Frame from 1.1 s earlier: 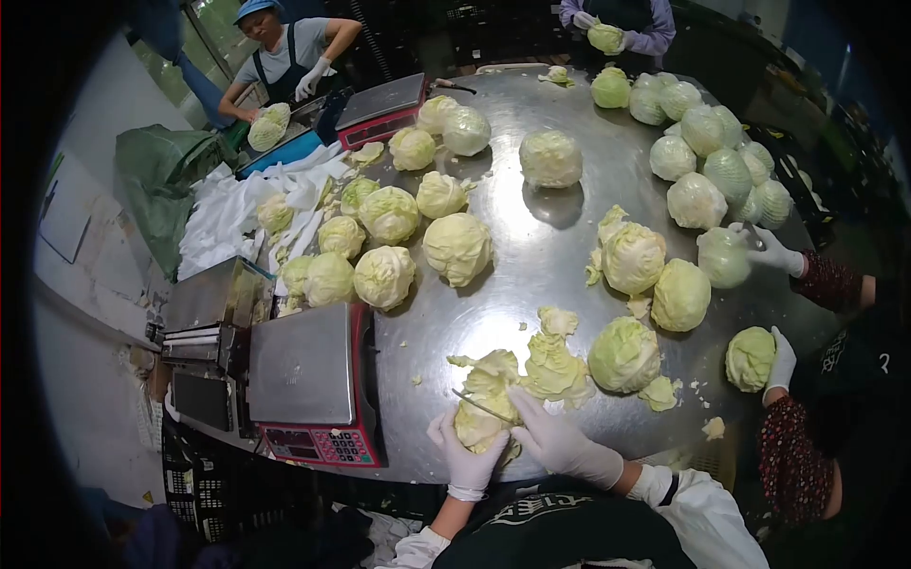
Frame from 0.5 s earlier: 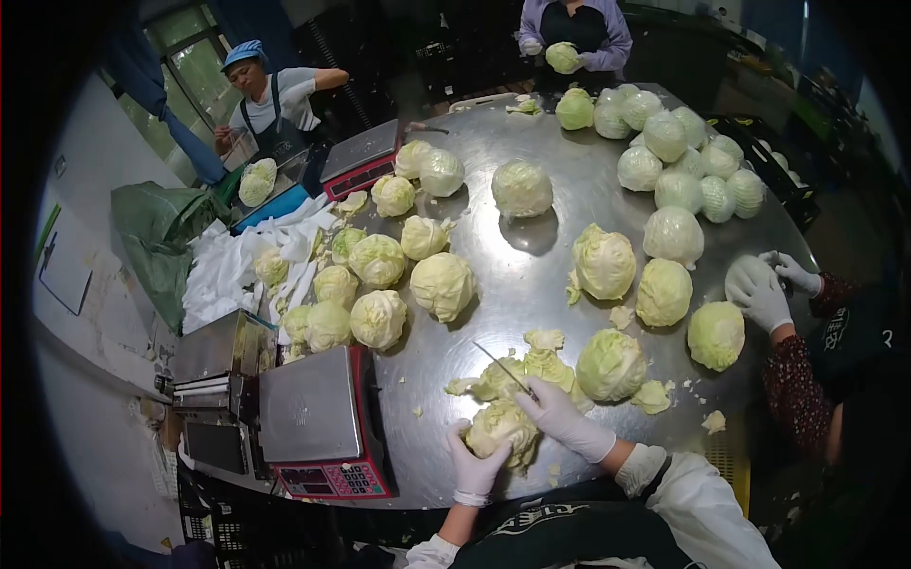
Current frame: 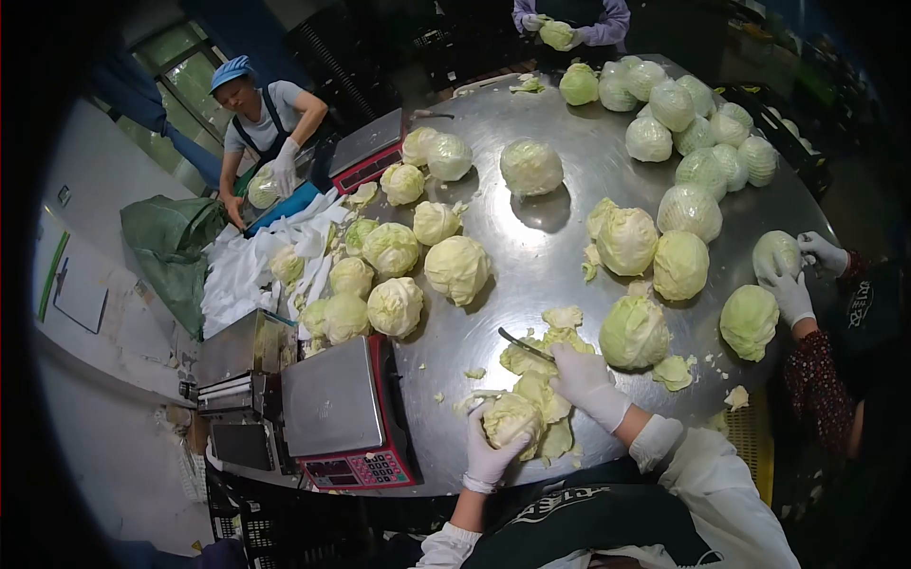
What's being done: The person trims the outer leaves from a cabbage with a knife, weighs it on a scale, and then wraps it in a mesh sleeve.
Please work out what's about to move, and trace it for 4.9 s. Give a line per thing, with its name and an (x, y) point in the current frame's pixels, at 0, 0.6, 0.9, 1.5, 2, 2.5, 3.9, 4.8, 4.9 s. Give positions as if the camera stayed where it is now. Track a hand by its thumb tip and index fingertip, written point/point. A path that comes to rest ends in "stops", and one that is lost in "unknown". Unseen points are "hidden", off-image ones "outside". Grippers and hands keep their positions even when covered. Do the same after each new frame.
pale yellow-green cabbage: (511, 422) (531, 429) (526, 426) (527, 439) (488, 437) (473, 420) (523, 402) (349, 270) (349, 270)
small knife: (532, 349) (517, 402) (557, 373) (517, 390) (510, 398) (649, 419) (545, 384) (605, 414) (611, 417)
bunch of outer cabbage leaves: (542, 398) (549, 402) (553, 404) (553, 438) (535, 447) (649, 443) hidden hidden hidden
left hand: (529, 434)/(494, 404) (549, 446)/(515, 408) (543, 447)/(512, 406) (541, 464)/(514, 423) (506, 471)/(458, 420) (460, 433)/(452, 406) (508, 400)/(498, 385) (484, 353)/(445, 327) (526, 378)/(478, 340)
right hand: (553, 378)/(559, 355) (539, 431)/(529, 412) (553, 397)/(555, 373) (532, 415)/(536, 402) (528, 422)/(530, 400) (672, 446)/(669, 421) (553, 407)/(550, 392) (611, 453)/(608, 437) (601, 457)/(598, 442)

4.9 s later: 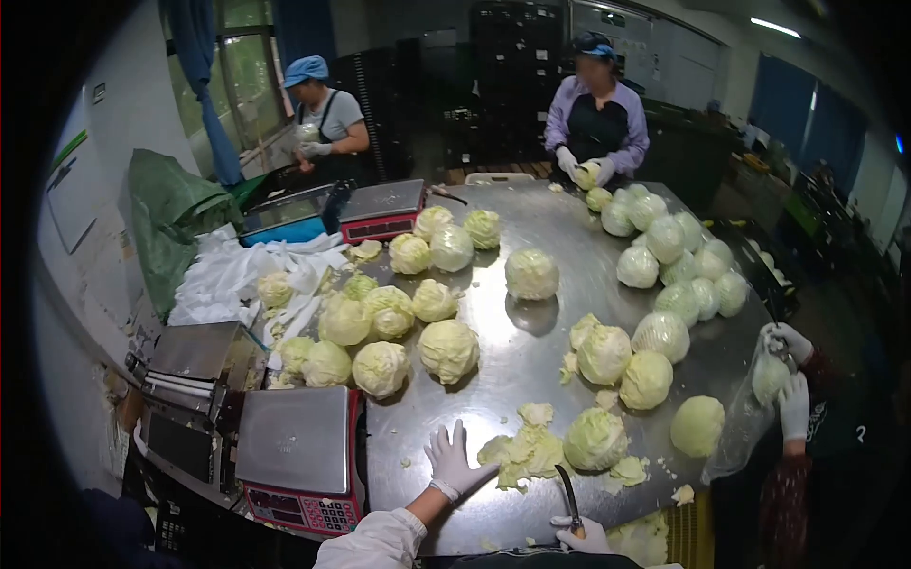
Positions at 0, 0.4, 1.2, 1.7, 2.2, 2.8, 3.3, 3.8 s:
small knife: (571, 501) (584, 513) (598, 490) (682, 503) (639, 511) (578, 508) (561, 474) (542, 472)
light green cabbage: (595, 441) (595, 441) (595, 441) (595, 441) (599, 449) (534, 487) (538, 489) (516, 502)
pile of loose cabbage leaves: (527, 452) (544, 441) (568, 498) (652, 531) hidden hidden hidden hidden
left hand: (500, 458)/(460, 417) (537, 453)/(548, 406) (458, 457)/(434, 427) (630, 530)/(642, 511) (612, 459)/(590, 427) (556, 503)/(532, 461) (556, 504)/(536, 462) (532, 520)/(510, 475)
right hand: (559, 534)/(556, 521) (571, 543)/(570, 531) (589, 514)/(592, 502) (669, 522)/(676, 514) (632, 525)/(641, 513) (585, 524)/(592, 519) (575, 502)/(578, 499) (558, 499)/(557, 476)

